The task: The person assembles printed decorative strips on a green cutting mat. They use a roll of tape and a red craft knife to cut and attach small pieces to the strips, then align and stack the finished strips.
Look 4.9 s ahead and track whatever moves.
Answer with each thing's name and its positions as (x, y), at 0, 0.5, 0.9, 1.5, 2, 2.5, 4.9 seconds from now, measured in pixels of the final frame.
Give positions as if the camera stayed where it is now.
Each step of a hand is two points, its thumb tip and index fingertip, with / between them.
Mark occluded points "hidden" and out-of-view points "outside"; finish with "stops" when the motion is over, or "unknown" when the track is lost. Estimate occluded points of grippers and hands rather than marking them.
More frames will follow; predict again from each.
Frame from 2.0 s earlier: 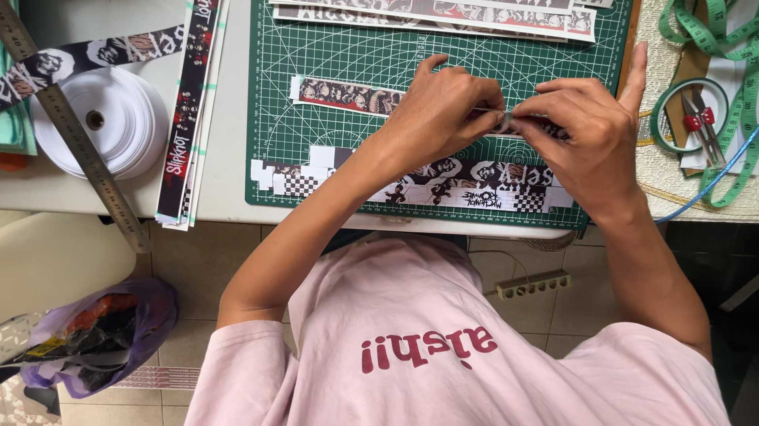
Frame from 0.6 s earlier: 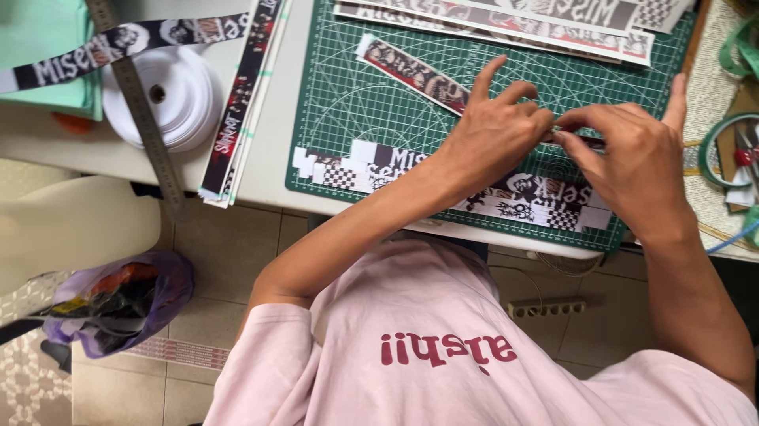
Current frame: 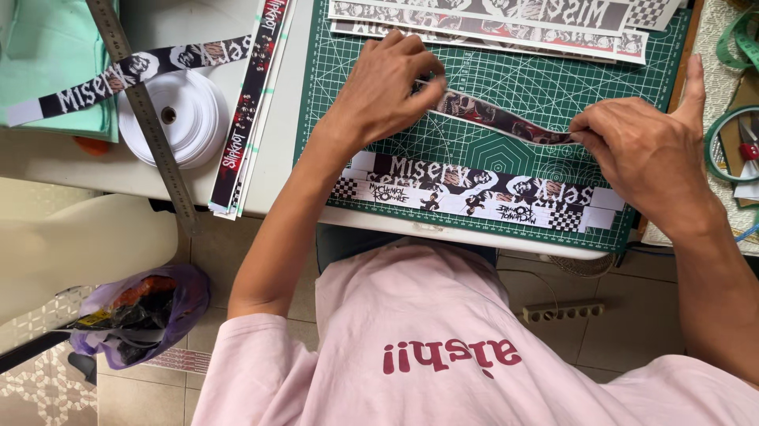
red and black skull-print strip: (504, 122) (492, 117) (497, 112) (496, 115) (494, 113) (500, 115) (459, 102)
left hand: (439, 83)/(427, 76) (421, 110)/(421, 102) (423, 111)/(420, 101) (433, 114)/(427, 108) (440, 113)/(429, 109) (438, 115)/(430, 110) (314, 57)/(300, 25)
right hand: (580, 133)/(590, 139) (559, 116)/(568, 101) (444, 118)/(445, 112) (438, 110)/(441, 106) stops

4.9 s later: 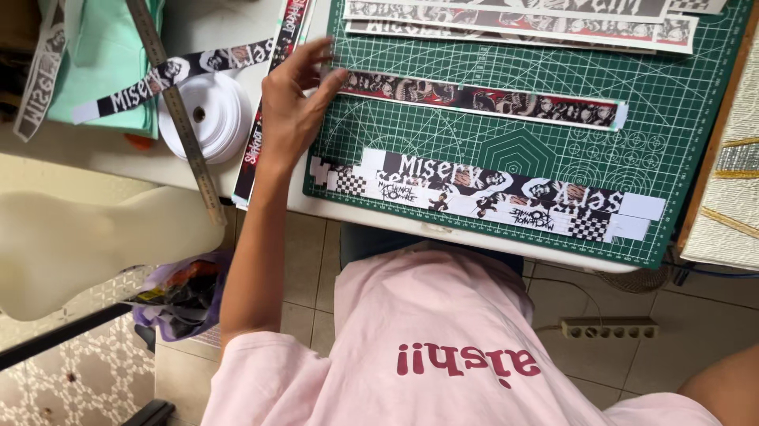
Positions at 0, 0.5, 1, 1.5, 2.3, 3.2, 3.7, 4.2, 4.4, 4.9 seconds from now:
green tape roll: outside outside outside outside (701, 198) (572, 177) (568, 212) (555, 243) (547, 252) (531, 283)
red-handled snips: hidden hidden hidden outside (726, 289) (674, 242) (669, 235) (671, 224) (672, 227) (644, 208)
left hand: (344, 73)/(332, 44) (325, 88)/(321, 64) (305, 102)/(295, 81) (326, 105)/(321, 82) (559, 205)/(558, 109) (584, 213)/(616, 116) (588, 265)/(604, 159) (571, 285)/(591, 181) (565, 284)/(592, 172) (547, 306)/(587, 194)

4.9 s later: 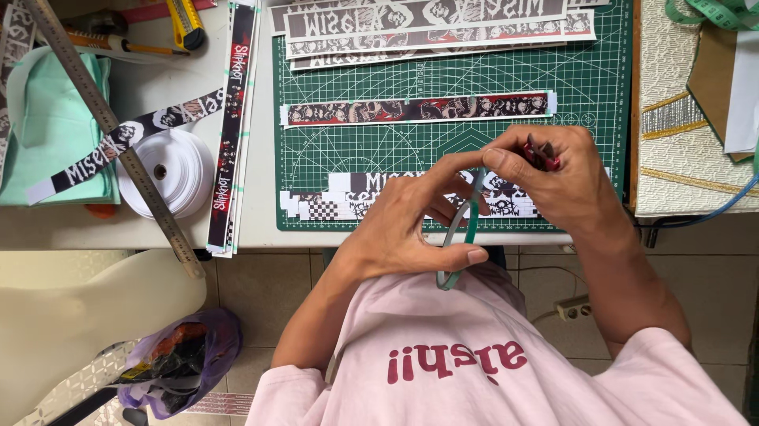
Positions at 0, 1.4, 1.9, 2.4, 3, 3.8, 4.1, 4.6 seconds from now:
green tape roll: (458, 240) (445, 238) (444, 220) (450, 218) (456, 226) stops
red-handled snips: (538, 155) (480, 186) (524, 159) (524, 163) (537, 162) (490, 178) (475, 184) (473, 184)
left hand: (476, 258)/(487, 153) (468, 259)/(477, 156) (466, 247)/(461, 139) (475, 249)/(463, 148) (480, 250)/(473, 159) (465, 255)/(463, 155) (465, 255)/(463, 154) (469, 261)/(471, 161)
right hand: (489, 156)/(486, 152) (485, 186)/(483, 199) (492, 176)/(483, 162) (479, 176)/(482, 171) (481, 165)/(489, 160) (526, 159)/(496, 182) (485, 180)/(488, 197) (479, 189)/(485, 201)

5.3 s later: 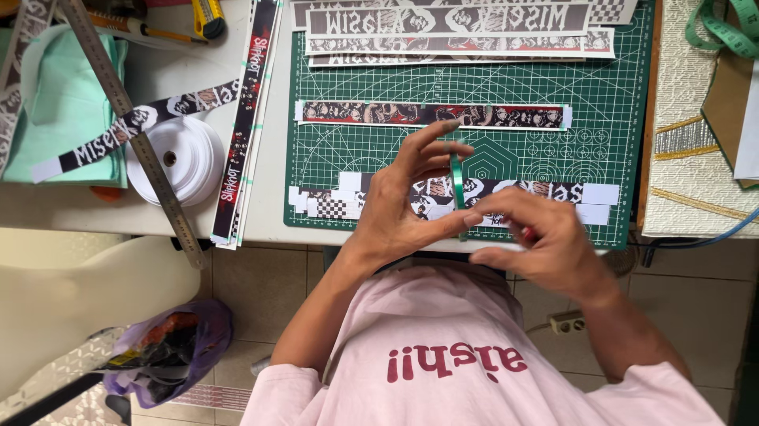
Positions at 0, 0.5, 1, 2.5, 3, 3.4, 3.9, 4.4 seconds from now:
green tape roll: (458, 192) (702, 93) (687, 114) stops
red-handled snips: (525, 233) (700, 150) outside outside hidden hidden hidden hidden
small piece of green tape: hidden hidden hidden (522, 169) (499, 185) (514, 121) (476, 117) (475, 119)
small piece of green tape: hidden hidden hidden (452, 127) (472, 129) (437, 159) (445, 170) (447, 166)
left hand: (481, 224)/(454, 125) (434, 199)/(411, 136) (441, 207)/(428, 152) (472, 181)/(453, 128) (492, 189)/(473, 129) (465, 172)/(454, 152) (473, 181)/(465, 164) (472, 177)/(467, 161)
right hand: (478, 250)/(479, 217) (684, 152)/(685, 134) outside (524, 174)/(549, 148) (510, 182)/(530, 156) (518, 128)/(522, 111) (480, 115)/(480, 102) (476, 118)/(478, 104)

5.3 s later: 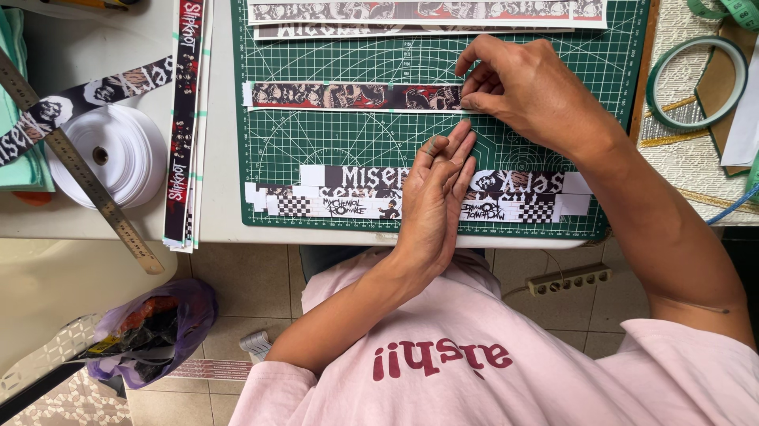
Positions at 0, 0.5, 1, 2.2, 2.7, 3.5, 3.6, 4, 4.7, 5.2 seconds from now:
small piece of green tape: (428, 150) (427, 154) hidden hidden hidden hidden (362, 151) (359, 142) (387, 164) (379, 178)
left hand: (456, 160)/(454, 139) (455, 164)/(454, 148) (441, 81)/(436, 54) (442, 87)/(433, 57) (441, 85)/(433, 58) (402, 152)/(389, 127) (378, 165)/(369, 140) (377, 194)/(349, 144) (376, 184)/(345, 146) (370, 186)/(361, 170)
right hand: (462, 93)/(463, 69) (463, 95)/(468, 74) (458, 92)/(464, 70) (460, 98)/(466, 84) (462, 97)/(467, 82) (470, 95)/(470, 75) (470, 94)/(472, 75) (426, 134)/(428, 120) (396, 160)/(408, 137) (394, 175)/(412, 154)

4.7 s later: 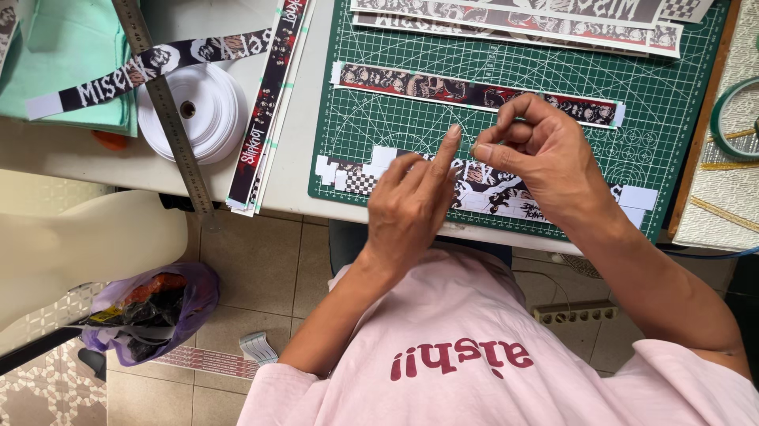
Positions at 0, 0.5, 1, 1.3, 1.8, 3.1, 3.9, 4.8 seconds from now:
small piece of green tape: (472, 151) (467, 161) (414, 124) (387, 105) (397, 99) (406, 87) (405, 78) (402, 83)
left hand: (455, 170)/(448, 124) (460, 166)/(454, 150) (409, 148)/(410, 135) (367, 136)/(386, 115) (370, 133)/(399, 110) (387, 130)/(413, 108) (399, 78)/(396, 76) (399, 82)/(397, 77)
right hand: (483, 148)/(497, 130) (479, 161)/(501, 144) (530, 96)/(539, 85) (595, 17)/(595, 19) (449, 68)/(445, 51) (405, 78)/(405, 58) (406, 84)/(405, 65) (411, 88)/(407, 69)

